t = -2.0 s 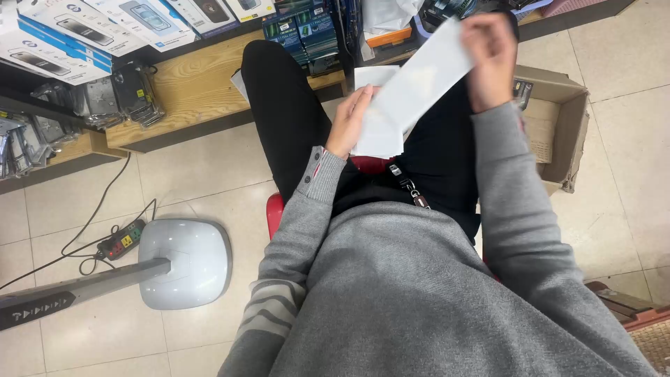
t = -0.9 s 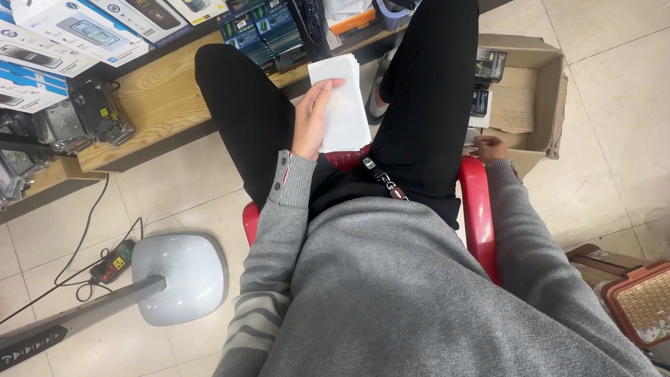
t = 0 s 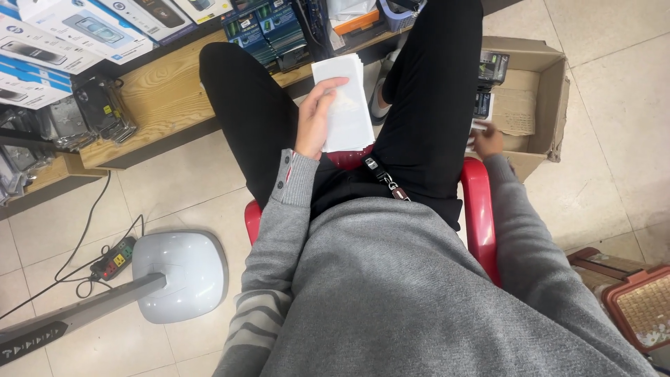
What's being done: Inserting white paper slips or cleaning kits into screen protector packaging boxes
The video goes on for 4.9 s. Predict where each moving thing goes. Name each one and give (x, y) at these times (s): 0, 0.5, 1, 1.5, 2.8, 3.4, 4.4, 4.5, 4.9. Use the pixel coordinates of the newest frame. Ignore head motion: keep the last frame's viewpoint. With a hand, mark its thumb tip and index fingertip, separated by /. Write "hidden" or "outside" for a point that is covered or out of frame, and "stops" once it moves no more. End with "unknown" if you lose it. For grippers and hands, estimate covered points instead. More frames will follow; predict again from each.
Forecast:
stack of white paper sleeves: (345, 104) (345, 100) (329, 102) (345, 130) (347, 143) (351, 151) (349, 137) (351, 144) (352, 150)
white paper sleeve: hidden hidden (355, 95) (359, 100) (364, 103) (370, 106) (342, 85) (349, 89) (355, 96)
left hand: (333, 91)/(347, 80) (336, 91)/(343, 75) (338, 90)/(332, 69) (358, 107)/(356, 85) (362, 113)/(366, 99) (365, 117)/(371, 102) (332, 89)/(346, 87) (338, 91)/(357, 101) (352, 101)/(363, 103)
right hand: (472, 129)/(473, 121) (421, 5)/(418, 1) (369, 51)/(369, 45) (374, 42)/(369, 55) (377, 49)/(375, 49) (392, 29)/(384, 33) (413, 12)/(403, 17) (401, 19)/(392, 30) (386, 34)/(376, 23)

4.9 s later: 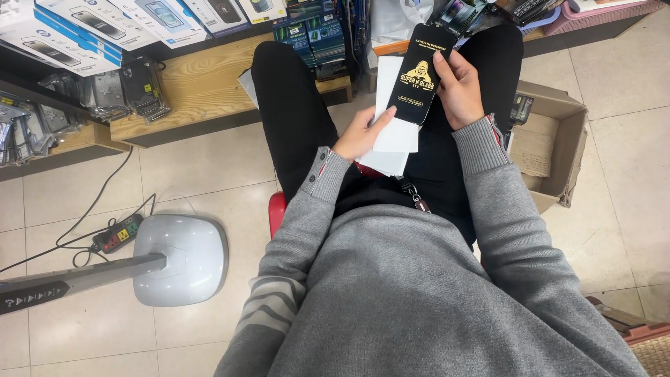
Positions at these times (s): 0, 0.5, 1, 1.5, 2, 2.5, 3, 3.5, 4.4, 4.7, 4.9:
stack of white paper sleeves: (383, 157) (383, 156) (381, 143) (381, 141) (383, 151) (383, 158) (382, 144) (383, 149) (382, 159) (382, 154) (383, 150)
white paper sleeve: (395, 108) (392, 107) (376, 97) (374, 98) (386, 103) (395, 110) (378, 98) (383, 101) (395, 109) (391, 105) (384, 101)
black screen protector with gold logo: (421, 74) (417, 73) (394, 55) (387, 53) (405, 61) (418, 75) (393, 55) (401, 59) (422, 76) (410, 67) (403, 61)
left hand: (392, 111)/(400, 116) (389, 108)/(398, 109) (375, 96)/(382, 93) (373, 87)/(380, 100) (383, 103)/(391, 105) (390, 112)/(399, 114) (375, 98)/(384, 94) (385, 96)/(391, 111) (391, 112)/(400, 116) (385, 107)/(394, 107) (381, 103)/(388, 102)
right hand: (436, 55)/(427, 45) (433, 55)/(445, 23) (405, 81)/(395, 60) (397, 96)/(389, 98) (423, 63)/(406, 70) (433, 55)/(440, 23) (400, 91)/(387, 72) (397, 87)/(391, 97) (423, 62)/(419, 36) (403, 87)/(391, 68) (397, 98)/(382, 85)

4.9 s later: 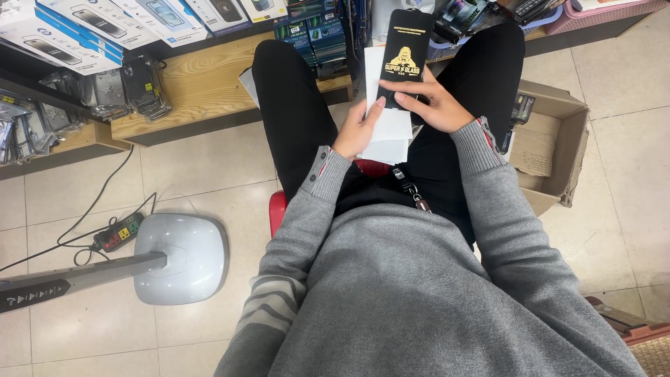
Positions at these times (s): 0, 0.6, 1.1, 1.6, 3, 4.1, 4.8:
white paper sleeve: (385, 99) (397, 111) (392, 103) (377, 97) (391, 103) stops
black screen protector with gold logo: (404, 60) (424, 79) (415, 67) (392, 53) (409, 66) stops
left hand: (382, 102)/(389, 100) (393, 114)/(401, 117) (387, 106)/(397, 105) (374, 94)/(383, 92) (385, 105)/(394, 107) stops
right hand: (398, 97)/(383, 84) (437, 54)/(422, 36) (413, 74)/(406, 46) (397, 97)/(381, 86) (435, 56)/(434, 27) (433, 57)/(407, 63) (417, 68)/(412, 43)

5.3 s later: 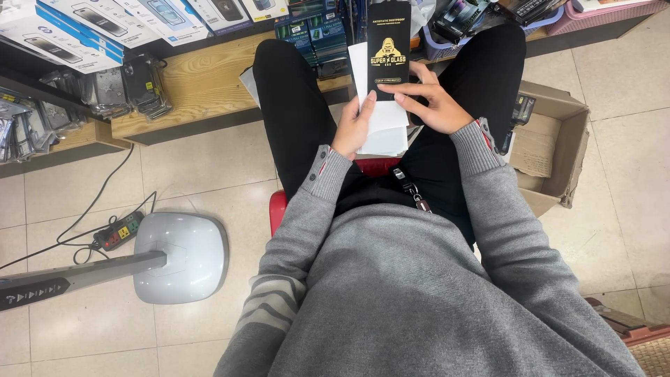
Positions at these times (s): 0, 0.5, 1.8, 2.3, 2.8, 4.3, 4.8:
white paper sleeve: (376, 96) (379, 97) (389, 102) (381, 98) (390, 101) (366, 92) (391, 102)
black screen protector with gold logo: (388, 51) (392, 52) (407, 63) (395, 55) (406, 58) (367, 47) (412, 59)
left hand: (373, 94)/(381, 90) (377, 97)/(384, 93) (384, 103)/(392, 111) (377, 97)/(384, 91) (384, 102)/(394, 106) (361, 89)/(370, 87) (388, 104)/(393, 99)
right hand: (398, 97)/(382, 87) (415, 73)/(394, 86) (398, 94)/(385, 78) (401, 91)/(388, 90) (427, 62)/(407, 77) (403, 89)/(387, 88) (415, 72)/(409, 72)

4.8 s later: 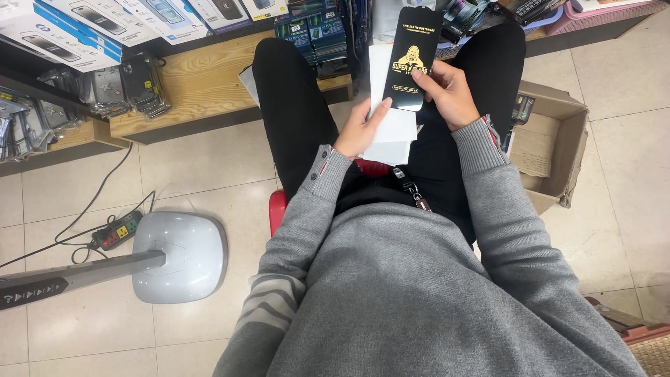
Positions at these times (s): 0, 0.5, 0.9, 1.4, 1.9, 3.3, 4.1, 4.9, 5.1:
stack of white paper sleeves: (385, 150) (362, 115) (367, 117) (374, 121) (371, 121) (373, 121) (370, 117) (377, 112) (378, 113)
white paper sleeve: (390, 102) (389, 120) (392, 121) (398, 130) (394, 129) (393, 132) (390, 129) (401, 111) (407, 110)
black screen protector with gold logo: (411, 59) (399, 79) (447, 38) (450, 40) (427, 48) (409, 70) (393, 80) hidden hidden
left hand: (388, 103)/(393, 99) (372, 90)/(381, 88) (385, 102)/(387, 94) (394, 110)/(399, 101) (389, 105)/(395, 96) (389, 107)/(396, 99) (385, 101)/(393, 96) (389, 102)/(398, 102) (389, 101)/(399, 104)
right hand: (415, 72)/(409, 71) (404, 90)/(397, 83) (443, 52)/(440, 46) (439, 56)/(441, 49) (419, 71)/(421, 67) (424, 66)/(425, 46) (411, 78)/(403, 78) (417, 74)/(418, 61) (422, 79)/(416, 67)

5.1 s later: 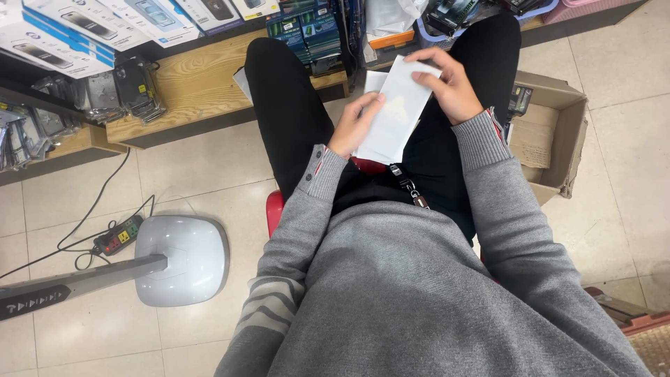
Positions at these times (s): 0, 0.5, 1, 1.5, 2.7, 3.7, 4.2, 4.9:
stack of white paper sleeves: (372, 110) (385, 116) (390, 113) (390, 111) (391, 110) (369, 128) (374, 123) (376, 125)
white paper sleeve: (401, 107) (580, 65) (497, 168) (493, 167) hidden hidden hidden hidden
left hand: (383, 98)/(393, 100) (371, 95)/(390, 106) (378, 93)/(395, 98) (378, 92)/(394, 97) (383, 102)/(396, 94) (390, 109)/(387, 97) (393, 114)/(398, 104) (389, 110)/(396, 102)
right hand: (415, 74)/(408, 62) (608, 76)/(608, 78) (509, 161)/(511, 161) (484, 169)/(487, 165) (550, 61)/(552, 52) (420, 66)/(415, 62) (418, 66)/(412, 73) (423, 59)/(445, 83)

